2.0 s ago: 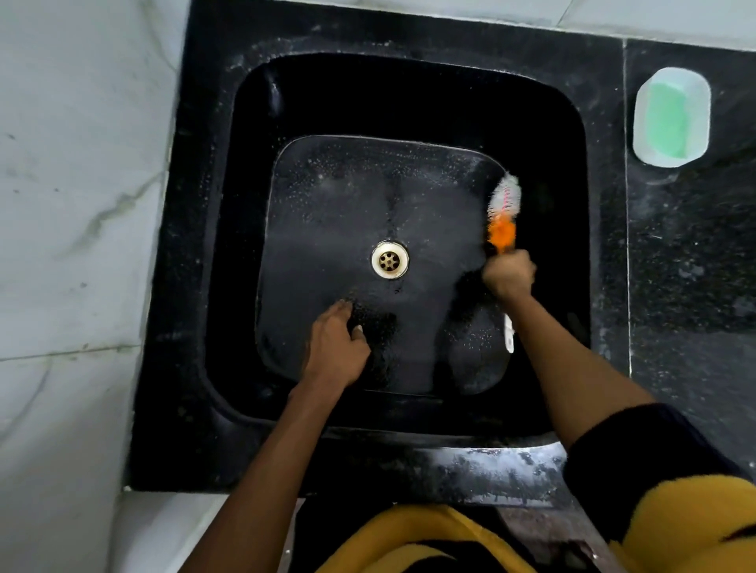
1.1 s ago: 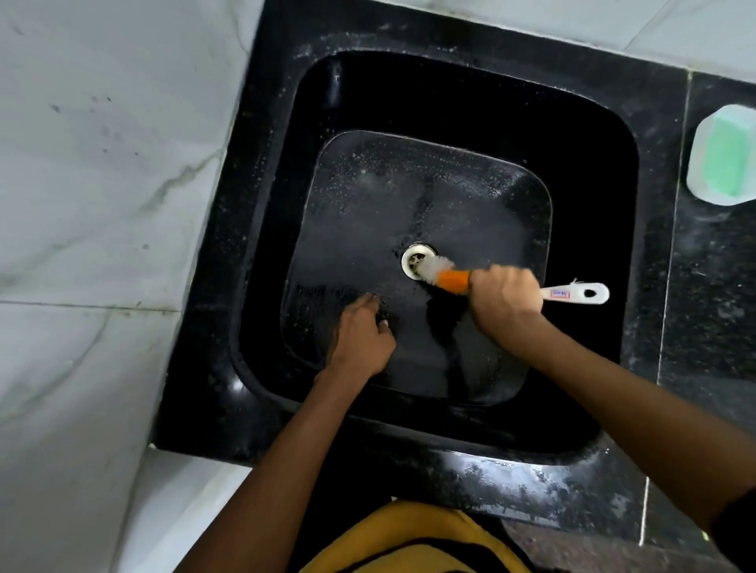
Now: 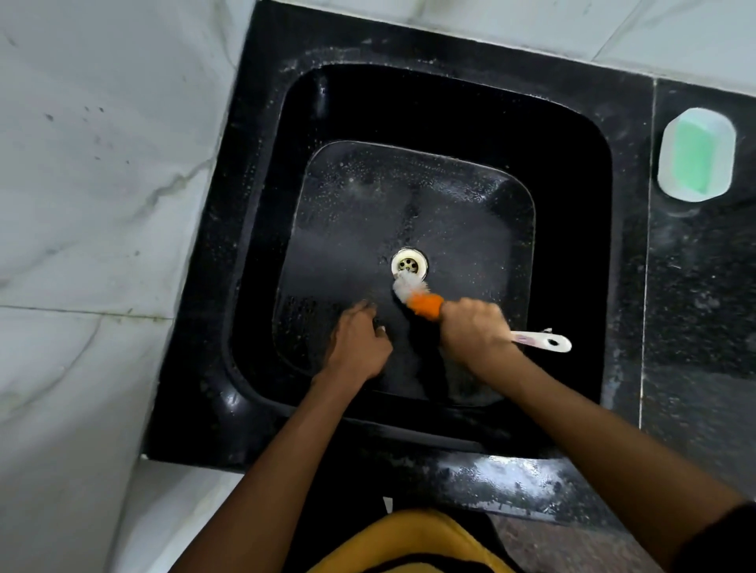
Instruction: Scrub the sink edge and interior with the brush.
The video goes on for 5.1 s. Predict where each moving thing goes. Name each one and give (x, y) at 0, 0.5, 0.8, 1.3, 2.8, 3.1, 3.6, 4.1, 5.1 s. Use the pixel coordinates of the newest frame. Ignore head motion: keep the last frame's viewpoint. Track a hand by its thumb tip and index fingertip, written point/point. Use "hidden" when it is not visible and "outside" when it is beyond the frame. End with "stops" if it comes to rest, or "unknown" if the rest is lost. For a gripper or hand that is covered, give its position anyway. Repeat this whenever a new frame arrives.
orange and white bottle brush: (450, 314) (467, 280) (448, 268) (468, 278) (449, 321) (441, 327) (442, 288) (453, 292) (460, 237)
left hand: (379, 330)/(370, 306) (375, 326)/(364, 302) (378, 327)/(367, 303) (378, 327)/(366, 302) (378, 330)/(365, 305) (378, 329)/(366, 306) (377, 331)/(365, 310) (378, 334)/(364, 311) (379, 340)/(375, 329)
right hand: (452, 316)/(447, 310) (474, 288)/(462, 299) (451, 263)/(450, 261) (471, 275)/(469, 274) (452, 327)/(450, 332) (443, 333)/(444, 337) (441, 297)/(444, 299) (447, 301)/(451, 303) (413, 229)/(416, 238)

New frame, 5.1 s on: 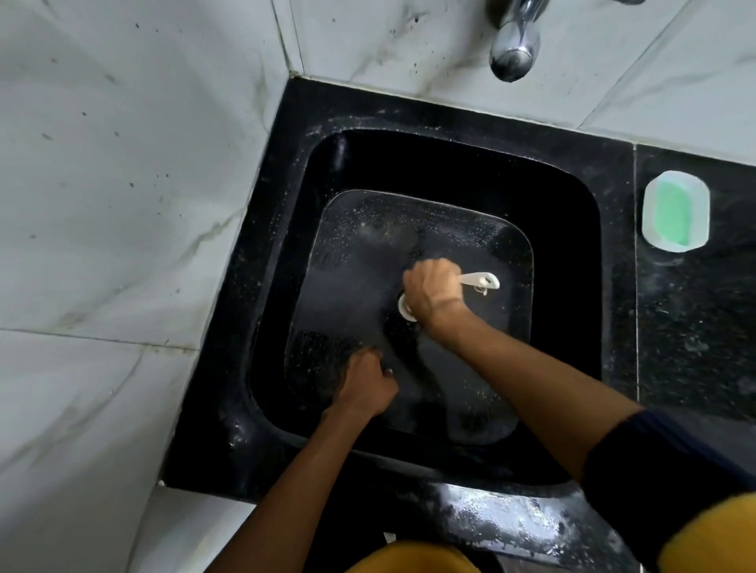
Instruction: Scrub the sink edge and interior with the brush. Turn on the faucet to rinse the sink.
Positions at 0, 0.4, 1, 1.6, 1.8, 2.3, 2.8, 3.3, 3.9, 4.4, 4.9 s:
orange and white bottle brush: (463, 280) (451, 300) (453, 309) (465, 339) (438, 343) (448, 346) (492, 328) (479, 338) (401, 287) (356, 298) (338, 309)
left hand: (386, 375)/(383, 364) (386, 375)/(383, 364) (389, 378)/(385, 364) (389, 378)/(386, 367) (393, 381)/(392, 368) (446, 405)/(452, 402) (490, 385)/(493, 398) (470, 373)/(482, 397) (389, 320)/(401, 340) (346, 333)/(355, 352) (333, 344)/(343, 362)
right hand: (420, 272)/(422, 279) (454, 288)/(453, 291) (447, 307)/(450, 307) (462, 335)/(465, 337) (435, 343)/(441, 341) (451, 354)/(435, 353) (478, 336)/(473, 331) (464, 348)/(462, 357) (535, 50)/(502, 76) (477, 37)/(501, 66) (460, 230)/(465, 226)

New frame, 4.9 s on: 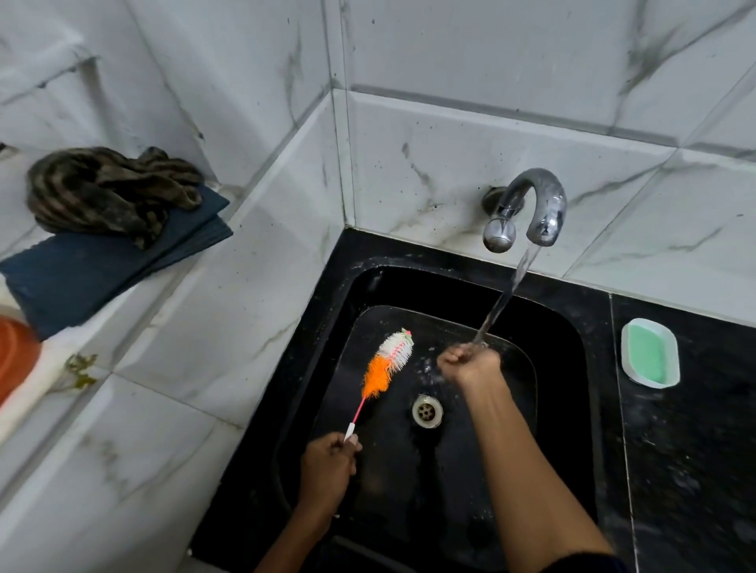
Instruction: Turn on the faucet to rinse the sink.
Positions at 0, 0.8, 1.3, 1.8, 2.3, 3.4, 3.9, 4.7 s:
orange and white bottle brush: (360, 406) (341, 419) (348, 406) (349, 408) (351, 412) (345, 418) (334, 327) (329, 340)
left hand: (353, 437)/(360, 455) (335, 453)/(344, 470) (343, 441)/(352, 457) (345, 441)/(354, 456) (344, 444)/(351, 463) (336, 454)/(335, 479) (315, 346)/(312, 356) (307, 356)/(299, 365)
right hand: (465, 350)/(468, 347) (467, 300)/(468, 291) (479, 277)/(457, 267) (476, 342)/(469, 333) (414, 287)/(397, 282) (465, 335)/(471, 332) (365, 379)/(341, 382) (414, 363)/(397, 364)

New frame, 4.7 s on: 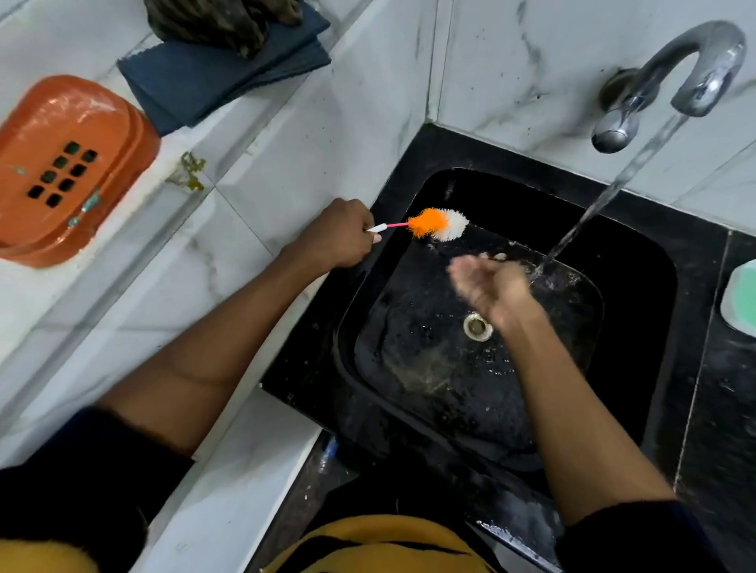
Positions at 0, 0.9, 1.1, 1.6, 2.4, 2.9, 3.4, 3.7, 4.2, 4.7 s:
orange and white bottle brush: (399, 225) (399, 249) (403, 254) (414, 261) (424, 269) (427, 275) (418, 296) (414, 341) (387, 332) (383, 327)
left hand: (376, 237)/(367, 245) (377, 258)/(368, 268) (382, 265)/(372, 273) (394, 270)/(387, 277) (403, 278)/(394, 287) (407, 285)/(397, 293) (397, 310)/(389, 317) (393, 352)/(382, 361) (368, 347)/(357, 359) (363, 344)/(354, 358)
right hand: (479, 266)/(462, 263) (528, 265)/(535, 263) (442, 326)/(424, 334) (518, 282)/(515, 275) (518, 281)/(515, 278) (523, 429)/(525, 428) (519, 283)/(513, 280) (450, 252)/(431, 252) (515, 273)/(513, 262) (491, 278)/(486, 265)

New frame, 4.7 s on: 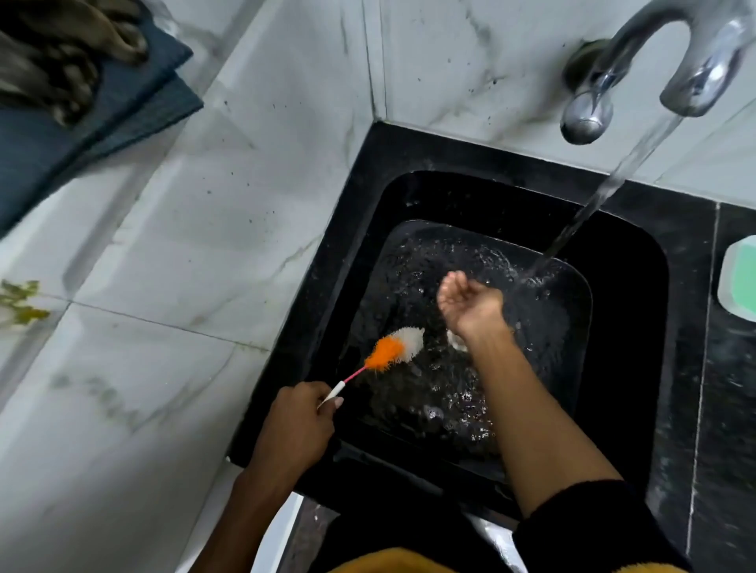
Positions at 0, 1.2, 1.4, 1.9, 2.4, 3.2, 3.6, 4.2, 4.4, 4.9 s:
orange and white bottle brush: (357, 372) (349, 343) (356, 336) (362, 303) (373, 300) (380, 300) (375, 299) (393, 309) (396, 319) (381, 319)
left hand: (337, 396)/(328, 415) (334, 371)/(330, 393) (340, 365)/(339, 388) (351, 333)/(356, 351) (361, 330)/(366, 344) (368, 331)/(375, 347) (364, 331)/(369, 352) (379, 342)/(383, 358) (382, 349)/(387, 368) (368, 350)/(371, 372)
right hand: (470, 290)/(462, 278) (516, 242)/(493, 233) (527, 270)/(503, 253) (554, 255)/(550, 235) (508, 291)/(505, 284) (509, 289)/(514, 280) (549, 298)/(544, 283) (608, 336)/(606, 319) (548, 354)/(544, 346) (495, 318)/(490, 317)

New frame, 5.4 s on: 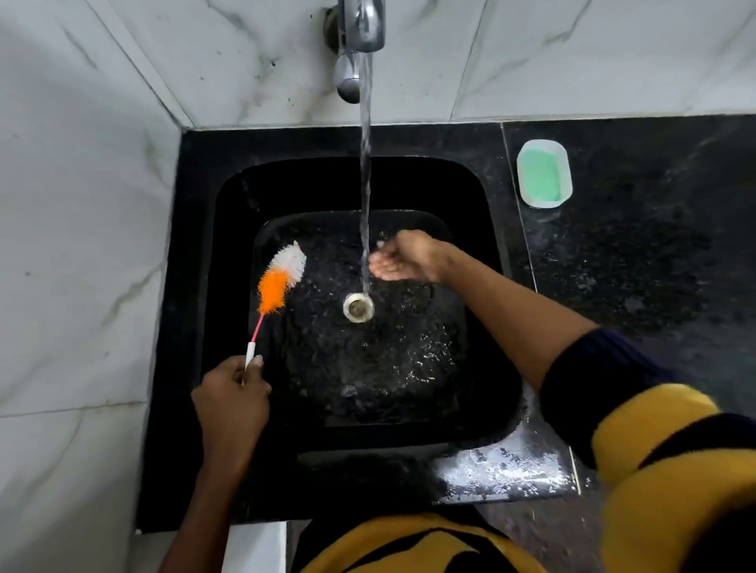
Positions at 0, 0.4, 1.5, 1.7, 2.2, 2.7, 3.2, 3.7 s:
orange and white bottle brush: (259, 324) (252, 327) (248, 318) (251, 316) (220, 326) (215, 333) (217, 344) (230, 337)
left hand: (256, 358)/(266, 378) (250, 359)/(261, 379) (246, 350)/(258, 367) (248, 348)/(259, 366) (220, 364)/(233, 384) (217, 367)/(231, 385) (220, 379)/(233, 397) (229, 370)/(244, 385)
right hand: (386, 253)/(377, 262) (386, 327)/(381, 343) (469, 297)/(465, 279) (416, 304)/(407, 288) (366, 197)/(346, 201) (324, 295)/(306, 304) (368, 255)/(356, 253) (392, 348)/(394, 350)

